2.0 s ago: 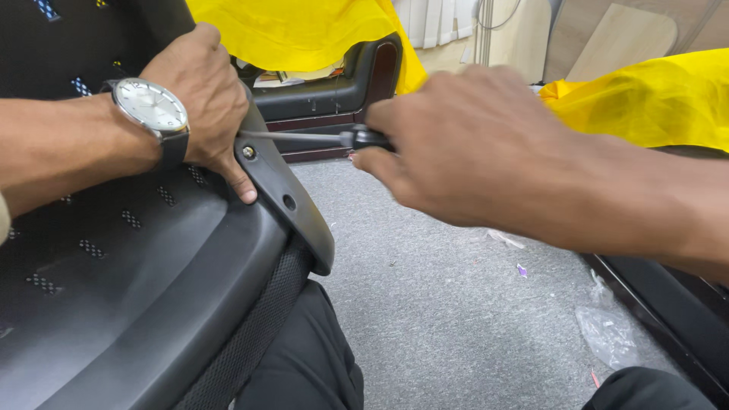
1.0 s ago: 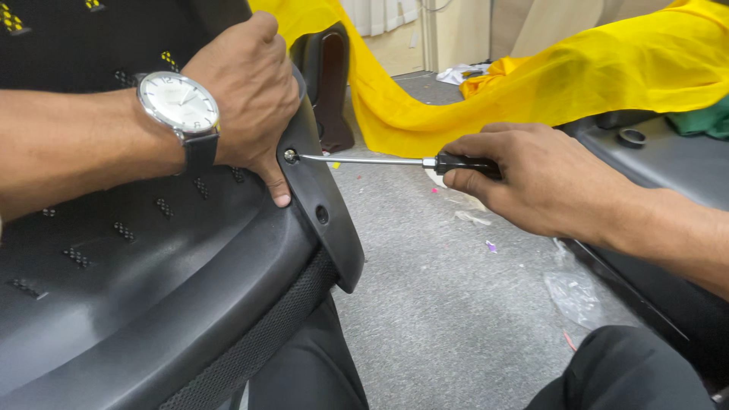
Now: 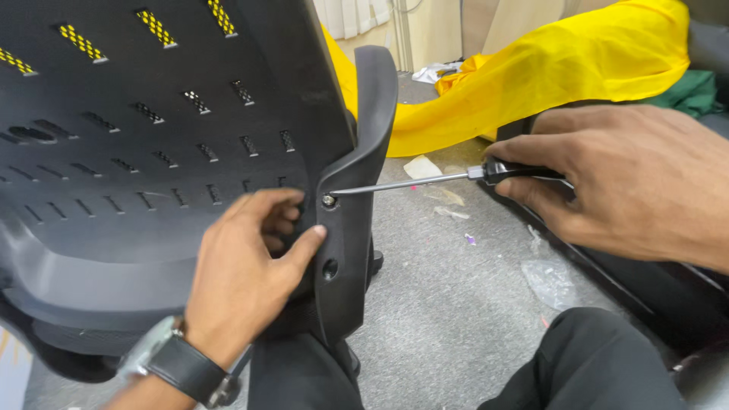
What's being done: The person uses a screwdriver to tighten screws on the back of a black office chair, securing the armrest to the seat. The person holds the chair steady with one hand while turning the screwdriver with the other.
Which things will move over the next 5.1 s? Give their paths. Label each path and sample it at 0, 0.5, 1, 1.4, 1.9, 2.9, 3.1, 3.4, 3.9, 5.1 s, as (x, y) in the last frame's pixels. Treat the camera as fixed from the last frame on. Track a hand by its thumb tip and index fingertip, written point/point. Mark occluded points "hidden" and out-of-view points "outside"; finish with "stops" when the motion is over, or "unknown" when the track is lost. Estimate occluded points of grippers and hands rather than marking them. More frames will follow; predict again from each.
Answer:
black-handled screwdriver: (478, 172) (472, 147) (469, 162) (469, 149) (455, 186) (426, 244) (422, 261) (398, 288) (397, 281) (381, 254)
black office chair: (171, 171) (163, 167) (158, 170) (155, 174) (166, 173) (157, 166) (160, 163) (164, 169) (173, 179) (150, 188)
left hand: (318, 233)/(299, 186) (331, 212)/(311, 202) (322, 212)/(304, 203) (330, 210)/(303, 206) (330, 206)/(306, 200) (326, 205)/(309, 195) (327, 206)/(309, 193) (325, 203)/(313, 190) (329, 209)/(314, 197) (328, 203)/(304, 192)
right hand: (500, 191)/(504, 149) (488, 166)/(511, 125) (483, 190)/(519, 145) (473, 171)/(501, 130) (450, 197)/(491, 181) (430, 253)/(437, 251) (429, 274)/(434, 280) (405, 299)/(385, 310) (396, 288)/(394, 300) (383, 268)/(384, 271)

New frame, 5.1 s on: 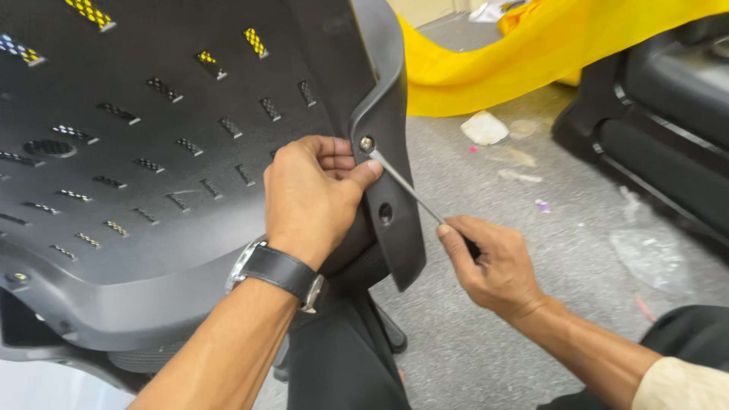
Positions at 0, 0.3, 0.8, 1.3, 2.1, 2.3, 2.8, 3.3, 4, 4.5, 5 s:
black-handled screwdriver: (439, 222) (450, 220) (445, 213) (462, 183) (417, 217) (417, 211) (397, 200) (429, 215) (379, 200) (434, 208) (417, 190)
black office chair: (188, 159) (179, 175) (183, 168) (173, 169) (172, 176) (177, 176) (156, 214) (163, 221) (80, 201) (90, 191) (116, 198)
left hand: (375, 166)/(348, 155) (365, 178)/(336, 167) (370, 172)/(330, 164) (364, 165)/(327, 160) (366, 162)/(331, 156) (366, 157)/(328, 151) (344, 160)/(314, 156) (319, 148)/(296, 151) (299, 138)/(312, 131) (317, 137)/(289, 142) (297, 144)/(244, 138)
right hand: (442, 237)/(443, 241) (453, 233)/(448, 247) (449, 224)/(453, 229) (468, 187)/(480, 188) (420, 224)/(434, 258) (421, 217)/(434, 247) (405, 209)/(417, 231) (442, 219)/(430, 243) (367, 210)/(390, 240) (460, 212)/(447, 250) (443, 186)/(431, 228)

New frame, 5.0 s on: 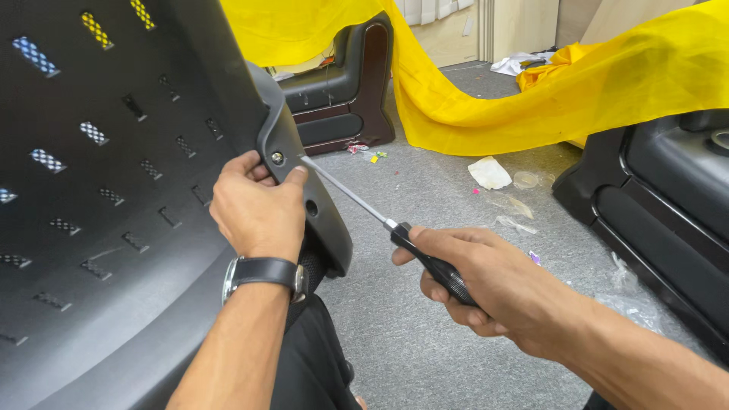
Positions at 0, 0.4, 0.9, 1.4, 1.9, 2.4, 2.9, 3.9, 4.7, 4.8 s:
black-handled screwdriver: (394, 229) (374, 228) (378, 209) (367, 203) (354, 200) (349, 186) (337, 177) (306, 199) (307, 186) (329, 194)
black office chair: (137, 194) (140, 197) (142, 207) (144, 212) (168, 226) (174, 239) (177, 240) (167, 241) (184, 239) (176, 238)
left hand: (300, 172)/(256, 159) (307, 162)/(248, 153) (300, 156)/(245, 155) (296, 155)/(238, 156) (287, 152)/(234, 160) (280, 148)/(233, 161) (279, 146)/(225, 157) (271, 158)/(196, 147) (259, 149)/(205, 146) (260, 153)/(207, 149)
right hand: (415, 230)/(403, 264) (391, 228)/(383, 267) (391, 227)/(407, 229) (371, 211)/(393, 228) (356, 211)/(384, 221) (350, 179)/(360, 217) (328, 186)/(375, 208) (307, 175)/(311, 231) (316, 191)/(361, 224) (317, 180)/(335, 226)

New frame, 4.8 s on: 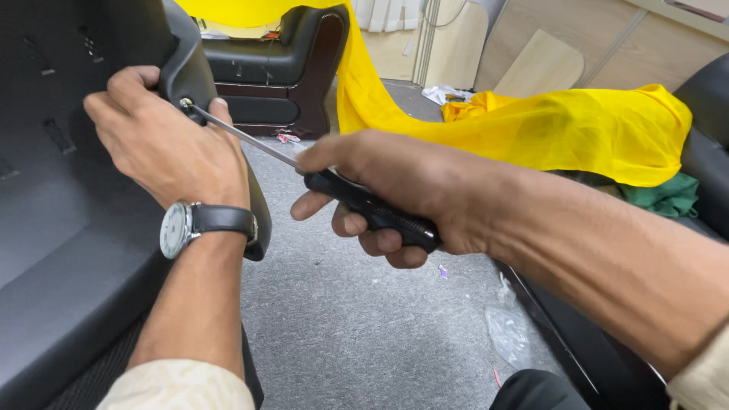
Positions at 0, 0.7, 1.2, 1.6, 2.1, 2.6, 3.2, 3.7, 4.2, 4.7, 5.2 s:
black-handled screwdriver: (305, 172) (302, 219) (309, 228) (306, 241) (305, 245) (298, 247) (286, 249) (277, 248) (290, 218) (322, 176) (287, 234)
black office chair: (80, 182) (58, 170) (77, 172) (74, 175) (70, 177) (72, 181) (63, 199) (58, 200) (36, 208) (32, 206) (25, 197)
left hand: (216, 106)/(151, 81) (234, 131)/(166, 103) (246, 132)/(180, 117) (256, 133)/(178, 111) (249, 130)/(176, 113) (249, 130)/(175, 107) (237, 128)/(161, 110) (231, 124)/(152, 107) (210, 119)/(129, 104) (203, 117)/(123, 102) (203, 117)/(122, 100)
right hand: (298, 152)/(301, 208) (327, 227)/(305, 267) (330, 233)/(311, 282) (331, 243)/(310, 290) (328, 247)/(313, 294) (314, 248)/(315, 304) (305, 240)/(317, 307) (289, 238)/(297, 307) (296, 216)/(329, 277) (321, 197)/(365, 219) (308, 229)/(295, 267)

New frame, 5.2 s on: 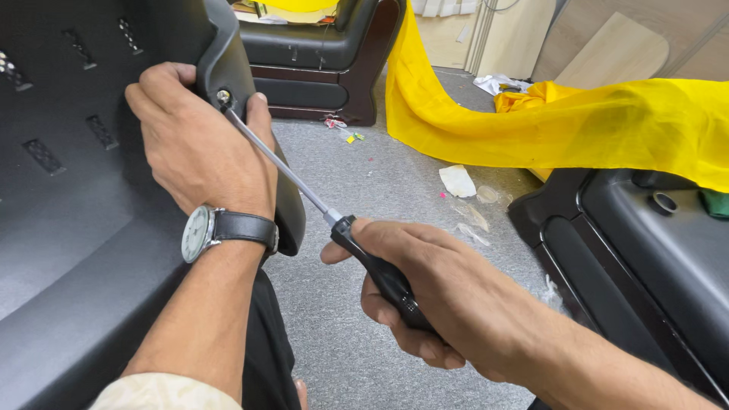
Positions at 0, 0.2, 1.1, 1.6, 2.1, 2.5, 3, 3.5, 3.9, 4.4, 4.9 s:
black-handled screwdriver: (339, 225) (338, 209) (342, 177) (338, 144) (347, 147) (356, 122) (375, 148) (304, 79) (298, 65) (394, 244) (402, 265)
black office chair: (97, 171) (95, 173) (98, 180) (97, 176) (99, 173) (93, 162) (58, 121) (5, 136) outside (84, 54) (142, 90)
left hand: (260, 101)/(188, 79) (257, 100)/(186, 78) (251, 91)/(184, 80) (253, 94)/(176, 75) (249, 94)/(179, 73) (253, 94)/(183, 72) (258, 112)/(209, 70) (234, 98)/(230, 70) (228, 101)/(226, 71) (298, 94)/(245, 79) (322, 136)/(324, 142)
right hand: (363, 223)/(344, 260) (357, 207)/(336, 248) (347, 179)/(373, 226) (345, 148)/(378, 188) (364, 172)/(405, 178) (386, 146)/(399, 115) (360, 171)/(384, 162) (251, 125)/(301, 101) (251, 112)/(300, 83) (387, 243)/(381, 264) (397, 281)/(392, 272)

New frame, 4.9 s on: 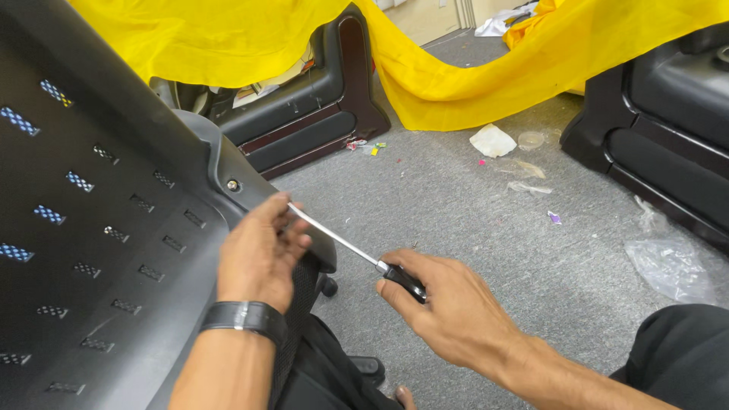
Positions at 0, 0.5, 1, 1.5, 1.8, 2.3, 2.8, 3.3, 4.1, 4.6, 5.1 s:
black-handled screwdriver: (383, 268) (336, 205) (337, 228) (396, 272) (377, 301) (373, 268) (367, 270) (360, 256) (341, 229) (362, 237) (344, 241)
black office chair: (120, 245) (69, 252) (81, 235) (107, 233) (108, 235) (121, 237) (128, 243) (121, 250) (122, 248) (149, 248) (149, 248)
left hand: (270, 195)/(279, 196) (250, 208)/(243, 210) (264, 224)/(252, 219) (310, 262)/(284, 240) (300, 254)/(300, 248) (318, 272)/(298, 242) (323, 276)/(303, 243) (326, 267)/(319, 244) (304, 252)/(312, 249) (303, 221)/(315, 224) (293, 220)/(306, 222)
right hand: (379, 285)/(382, 276) (315, 255)/(334, 217) (326, 266)/(340, 245) (396, 277)/(374, 278) (381, 299)/(371, 308) (378, 267)/(370, 283) (375, 266)/(366, 290) (357, 249)/(361, 279) (384, 266)/(384, 248) (376, 213)/(384, 255) (358, 238)/(361, 271)

